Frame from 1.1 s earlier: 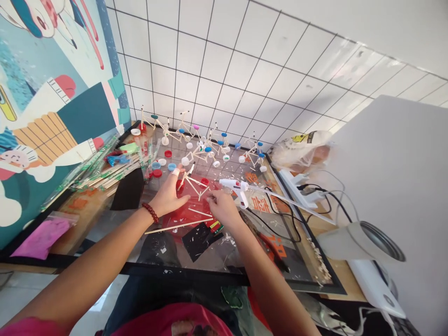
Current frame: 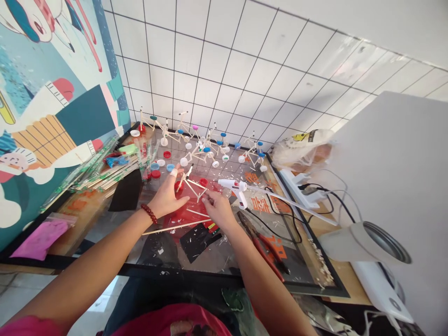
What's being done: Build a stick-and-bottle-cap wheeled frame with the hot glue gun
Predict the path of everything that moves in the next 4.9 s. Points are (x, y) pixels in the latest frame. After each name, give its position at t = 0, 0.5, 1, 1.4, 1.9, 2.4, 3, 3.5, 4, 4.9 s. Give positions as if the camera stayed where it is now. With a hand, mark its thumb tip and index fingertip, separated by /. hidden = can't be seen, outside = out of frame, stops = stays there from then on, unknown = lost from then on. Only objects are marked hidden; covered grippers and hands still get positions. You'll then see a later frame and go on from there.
stick frame with red bottle-cap wheel: (190, 185) (190, 183) (186, 176) (185, 175) (185, 176) (184, 175) (185, 175) (185, 175) (186, 182) (189, 185)
left hand: (188, 196)/(181, 163) (202, 202)/(216, 200) (199, 189)/(204, 185) (199, 190)/(203, 188) (200, 189)/(204, 188) (199, 189)/(205, 183) (200, 187)/(205, 180) (201, 187)/(206, 179) (204, 197)/(215, 190) (193, 189)/(190, 172)

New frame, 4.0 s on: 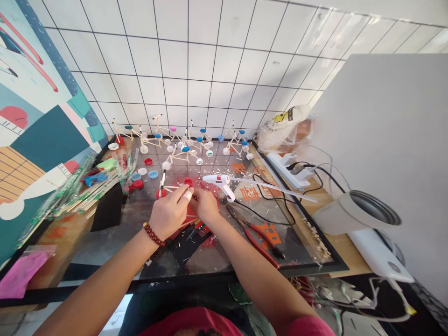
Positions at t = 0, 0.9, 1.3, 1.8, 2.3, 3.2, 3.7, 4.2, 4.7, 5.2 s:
left hand: (184, 200)/(195, 190) (174, 193)/(171, 177) (173, 197)/(170, 178) (173, 198)/(171, 178) (172, 198)/(171, 178) (170, 198)/(164, 175) (170, 197)/(168, 180) stops
right hand: (188, 195)/(184, 196) (189, 197)/(185, 198) (189, 198)/(185, 199) (189, 199)/(185, 200) (191, 199)/(186, 202) (196, 193)/(192, 192) (187, 192)/(184, 190) (188, 191)/(184, 191) (186, 193)/(184, 188) (188, 192)/(184, 193)

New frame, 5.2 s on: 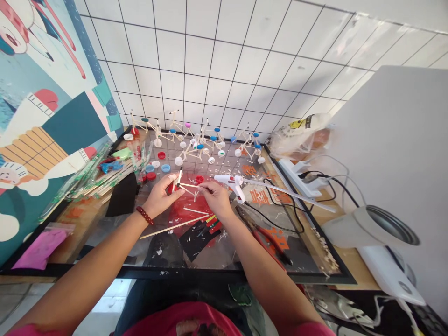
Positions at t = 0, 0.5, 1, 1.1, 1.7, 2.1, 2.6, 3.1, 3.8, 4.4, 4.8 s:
white hot glue gun: (232, 180) (232, 180) (232, 180) (232, 180) (232, 180) (232, 180) (229, 190) stops
left hand: (184, 190)/(183, 176) (185, 192)/(183, 173) (184, 191)/(183, 174) (184, 191)/(183, 174) (185, 185)/(184, 182) stops
right hand: (200, 188)/(196, 189) (198, 190)/(195, 187) (199, 189)/(195, 188) (199, 189)/(194, 188) (236, 195)/(240, 192) (228, 186)/(229, 185) (225, 197)/(223, 193) stops

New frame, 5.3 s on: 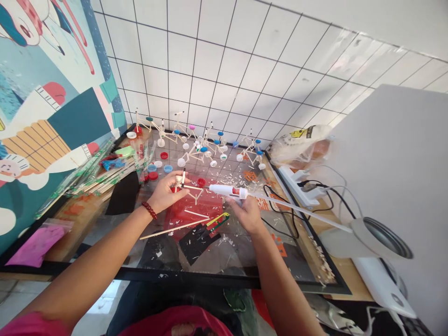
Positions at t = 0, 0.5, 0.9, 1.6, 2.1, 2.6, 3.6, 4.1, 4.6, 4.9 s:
white hot glue gun: (231, 191) (238, 179) (229, 175) stops
left hand: (188, 190)/(189, 183) (187, 192)/(180, 167) (189, 194)/(183, 169) (189, 193)/(184, 171) (189, 194)/(185, 172) (189, 190)/(189, 188) (190, 189)/(190, 189) (190, 191)/(190, 183) stops
right hand: (227, 197)/(223, 194) (234, 183)/(234, 180) (225, 180)/(226, 176) (238, 205)/(239, 203) (236, 205)/(232, 203) (199, 197)/(199, 197) (199, 196)/(198, 198) (199, 197)/(200, 192) (201, 196)/(199, 195) (208, 195)/(206, 192)

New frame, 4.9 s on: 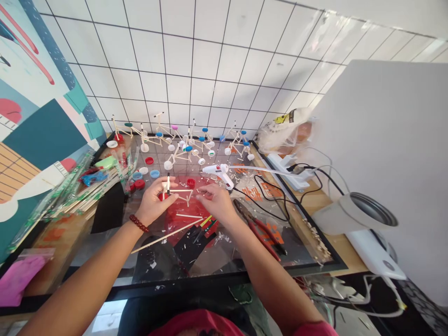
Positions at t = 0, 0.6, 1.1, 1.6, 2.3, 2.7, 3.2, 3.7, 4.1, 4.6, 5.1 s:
white hot glue gun: (218, 171) (218, 171) (218, 171) (218, 171) (218, 171) (218, 170) (219, 180) (215, 182) (217, 182) (219, 177) (201, 167)
right hand: (198, 196)/(196, 192) (190, 198)/(192, 198) (189, 197)/(189, 200) (188, 197)/(189, 201) (216, 186)/(220, 186) (219, 178)/(221, 176) (222, 189)/(219, 182) (219, 191)/(217, 184) (220, 191)/(218, 184) (222, 187)/(222, 180) (205, 174)/(203, 169)

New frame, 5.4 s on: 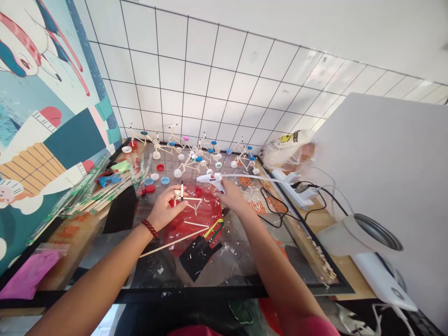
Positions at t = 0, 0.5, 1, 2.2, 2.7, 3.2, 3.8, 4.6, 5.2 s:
left hand: (186, 201)/(187, 197) (186, 200)/(186, 199) (186, 199)/(186, 199) (187, 201)/(187, 200) (189, 202)/(188, 199) (188, 208)/(183, 185) (144, 182)/(147, 170) (146, 181)/(146, 173) (109, 172)/(105, 164)
right hand: (216, 194)/(216, 185) (199, 206)/(200, 204) (197, 204)/(196, 207) (197, 205)/(197, 207) (197, 206)/(197, 204) (216, 198)/(214, 200) (208, 214)/(207, 217) (199, 226)/(199, 228) (191, 234)/(194, 235)

